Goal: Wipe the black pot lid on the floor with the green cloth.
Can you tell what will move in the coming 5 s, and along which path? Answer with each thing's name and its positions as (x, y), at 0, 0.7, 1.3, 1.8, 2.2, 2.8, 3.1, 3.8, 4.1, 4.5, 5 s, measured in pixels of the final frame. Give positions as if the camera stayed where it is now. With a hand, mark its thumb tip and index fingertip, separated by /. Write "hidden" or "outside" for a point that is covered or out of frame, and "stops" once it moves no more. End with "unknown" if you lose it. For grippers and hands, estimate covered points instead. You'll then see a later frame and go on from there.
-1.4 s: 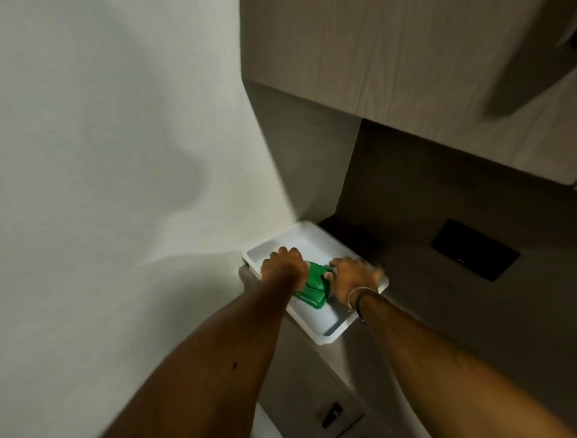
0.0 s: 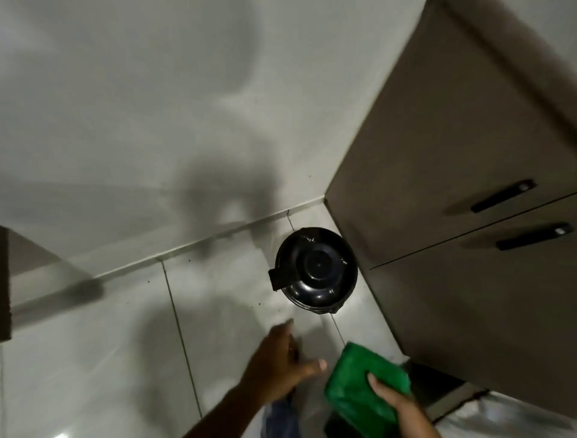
green cloth: hidden (286, 251) (321, 236) (339, 278) (316, 310) (317, 256) (298, 281) (359, 261) (363, 264) (324, 320) (336, 258)
left hand: (331, 364)/(297, 317) (317, 307)/(284, 261) (318, 310)/(283, 260) (317, 312)/(281, 262) (314, 308)/(281, 262) (310, 313)/(281, 260) stops

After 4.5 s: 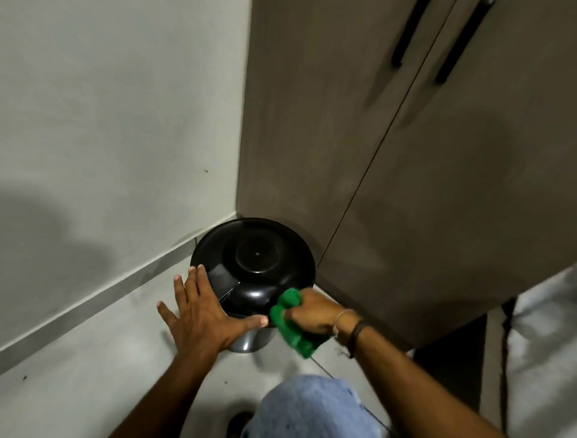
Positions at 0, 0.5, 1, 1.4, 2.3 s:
green cloth: (295, 323) (274, 235) (281, 263) (243, 270) outside
left hand: (270, 317)/(197, 264) (266, 316)/(193, 265) (268, 314)/(197, 266) (266, 307)/(199, 266) outside
right hand: (286, 314)/(287, 319) (265, 245)/(265, 230) (289, 283)/(270, 256) (247, 293)/(224, 266) unknown

